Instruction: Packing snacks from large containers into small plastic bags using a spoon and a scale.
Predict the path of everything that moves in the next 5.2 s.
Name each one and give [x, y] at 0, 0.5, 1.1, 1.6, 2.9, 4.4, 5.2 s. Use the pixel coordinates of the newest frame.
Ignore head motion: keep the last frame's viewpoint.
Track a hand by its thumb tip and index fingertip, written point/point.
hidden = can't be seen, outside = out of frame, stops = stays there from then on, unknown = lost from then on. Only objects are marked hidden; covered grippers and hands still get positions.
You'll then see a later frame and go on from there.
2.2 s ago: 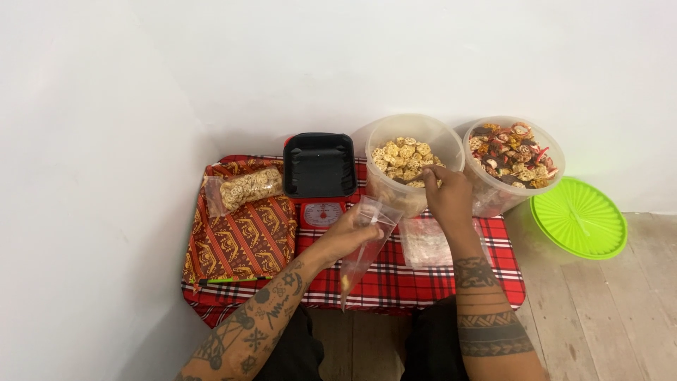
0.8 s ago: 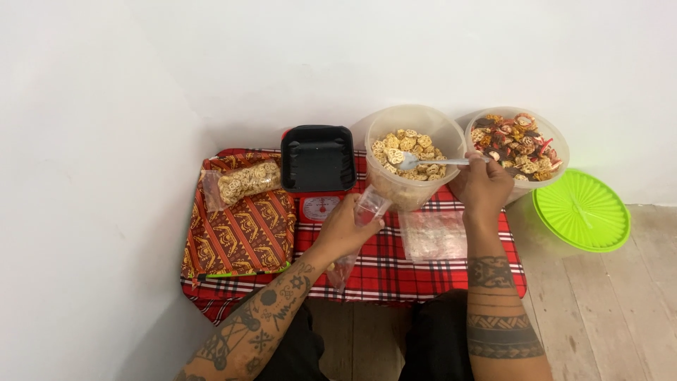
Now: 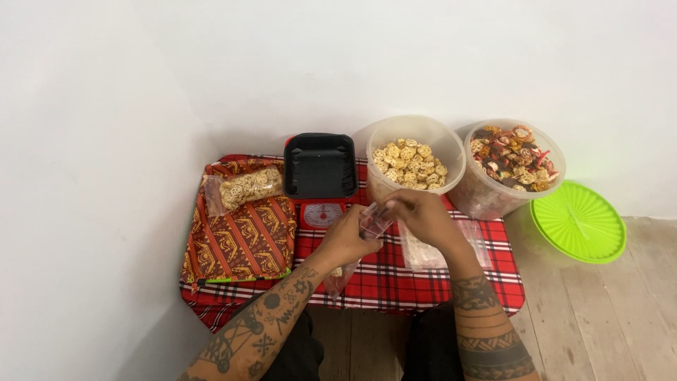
small clear plastic bag: [351, 254] [368, 241] [368, 236] [363, 238] [378, 243] [371, 238] [372, 242]
metal spoon: [383, 211] [378, 221] [382, 216] [375, 219] [427, 175] [422, 178] [419, 186]
left hand: [381, 247]/[369, 217] [386, 252]/[378, 219] [381, 249]/[369, 221] [378, 252]/[365, 227] [400, 238]/[380, 218] [392, 233]/[373, 216] [391, 235]/[375, 221]
right hand: [389, 209]/[380, 204] [382, 229]/[381, 225] [389, 222]/[386, 218] [383, 227]/[379, 224] [445, 165]/[439, 167] [457, 173]/[449, 173] [420, 176]/[419, 175]

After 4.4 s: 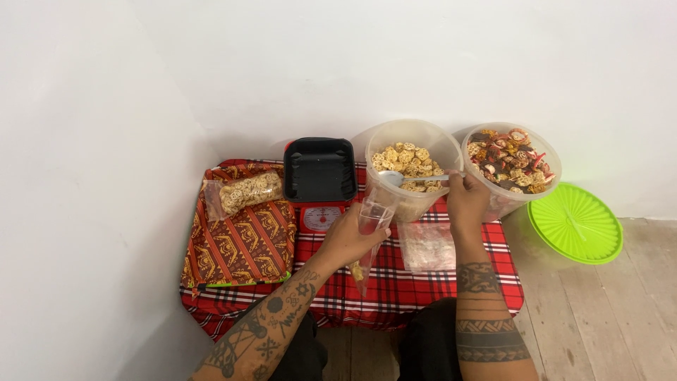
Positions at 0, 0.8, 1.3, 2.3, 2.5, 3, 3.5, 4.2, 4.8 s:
small clear plastic bag: [369, 239] [370, 243] [369, 242] [366, 242] [365, 241] [357, 244] stops
metal spoon: [419, 179] [416, 187] [422, 183] [414, 181] [418, 180] [425, 175] [410, 181] [427, 179] [433, 174]
right hand: [454, 174]/[446, 174] [417, 178]/[416, 176] [440, 176]/[437, 184] [421, 177]/[419, 176] [428, 176]/[426, 176] [466, 176]/[456, 174] [416, 177]/[415, 178] [459, 177]/[449, 181] [474, 173]/[461, 171]

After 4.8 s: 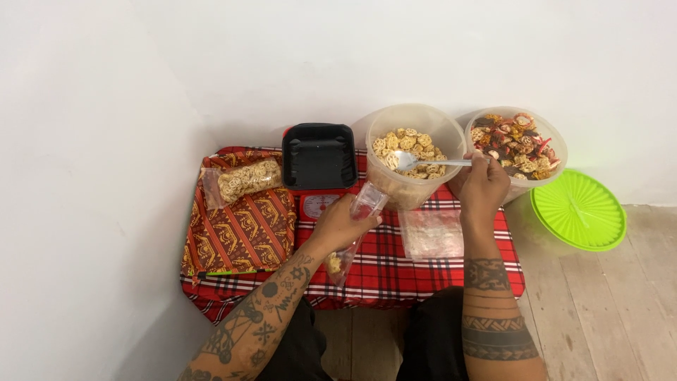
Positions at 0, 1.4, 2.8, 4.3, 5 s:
metal spoon: [434, 162] [372, 209] stops
left hand: [379, 223]/[362, 210] [377, 248]/[366, 213] [378, 240]/[367, 211] stops
right hand: [475, 161]/[462, 159] [380, 213]/[379, 209] [380, 210]/[378, 204] stops

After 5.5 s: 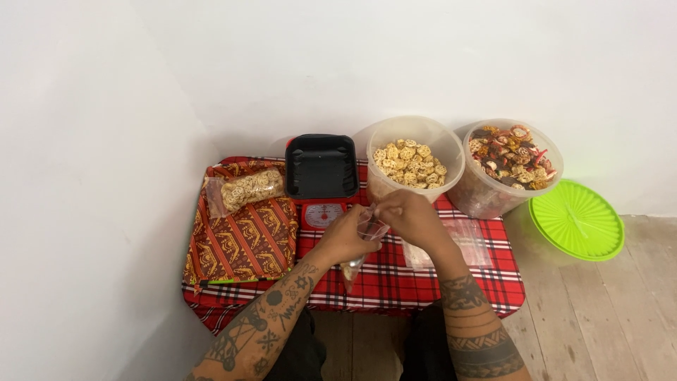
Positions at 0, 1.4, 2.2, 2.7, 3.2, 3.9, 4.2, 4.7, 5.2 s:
metal spoon: [374, 218] [374, 219] [374, 217] [372, 219] [416, 182] [421, 177] [417, 179] [421, 181] [426, 180]
right hand: [381, 218]/[376, 212] [382, 218]/[377, 213] [385, 215]/[380, 211] [379, 224]/[372, 222] [465, 162]/[458, 164] [429, 173]/[428, 171] [423, 176]/[418, 172] [428, 182]/[424, 177] [453, 179]/[450, 172]

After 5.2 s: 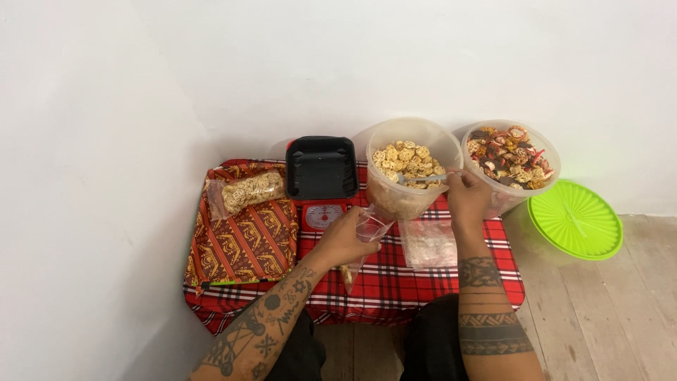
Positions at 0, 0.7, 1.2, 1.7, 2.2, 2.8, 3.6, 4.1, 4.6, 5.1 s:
metal spoon: [425, 179] [432, 174] [436, 165] [422, 190] [384, 208] [377, 211] [376, 210] [369, 212] stops
left hand: [380, 247]/[367, 218] [386, 242]/[376, 212] [395, 224]/[379, 210] [388, 239]/[367, 218] [385, 238]/[366, 216] [381, 246]/[370, 213] [377, 250]/[364, 212] stops
right hand: [452, 178]/[449, 171] [461, 174]/[459, 166] [475, 167]/[470, 160] [458, 174]/[451, 168] [399, 207]/[388, 200] [386, 212]/[381, 202] [382, 213]/[379, 208] [379, 219]/[376, 214] stops

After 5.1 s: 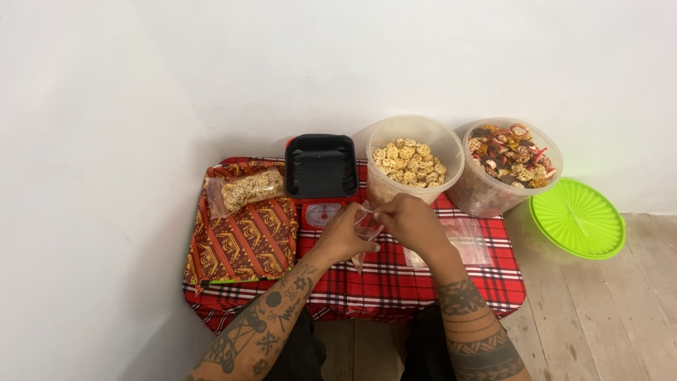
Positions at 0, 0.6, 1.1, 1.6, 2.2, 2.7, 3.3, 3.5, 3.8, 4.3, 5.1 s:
small clear plastic bag: [366, 233] [367, 231] [367, 231] [367, 231] [366, 230] [366, 231] [368, 235] [371, 232] [376, 237] [366, 228] [375, 220]
metal spoon: [371, 214] [375, 211] [372, 213] [375, 210] [371, 213] [371, 214] [401, 191] [430, 166] [441, 164] [415, 176] [414, 178]
left hand: [380, 252]/[367, 215] [379, 249]/[365, 214] [379, 250]/[366, 214] [379, 252]/[365, 214] [383, 251]/[367, 214] [383, 256]/[366, 214] [376, 248]/[361, 217] [382, 244]/[366, 216] [391, 235]/[379, 206] [386, 209]/[369, 193] [390, 193]/[377, 189]
right hand: [381, 220]/[376, 214] [380, 212]/[377, 205] [378, 220]/[374, 213] [382, 216]/[380, 209] [380, 223]/[380, 219] [380, 220]/[376, 214] [436, 164]/[433, 168] [487, 163]/[479, 166] [487, 160]/[485, 163] [417, 170]/[418, 174] [422, 171]/[417, 176]

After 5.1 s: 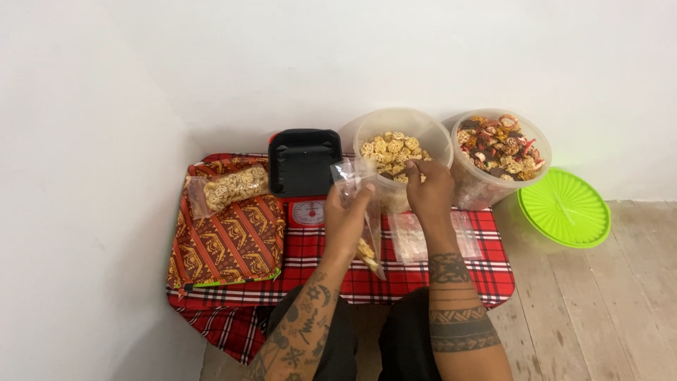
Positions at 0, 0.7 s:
small clear plastic bag: [362, 217] [350, 241]
metal spoon: [402, 171] [417, 170]
left hand: [376, 189]/[364, 185] [373, 240]/[364, 213]
right hand: [410, 164]/[405, 169] [437, 160]/[435, 163]

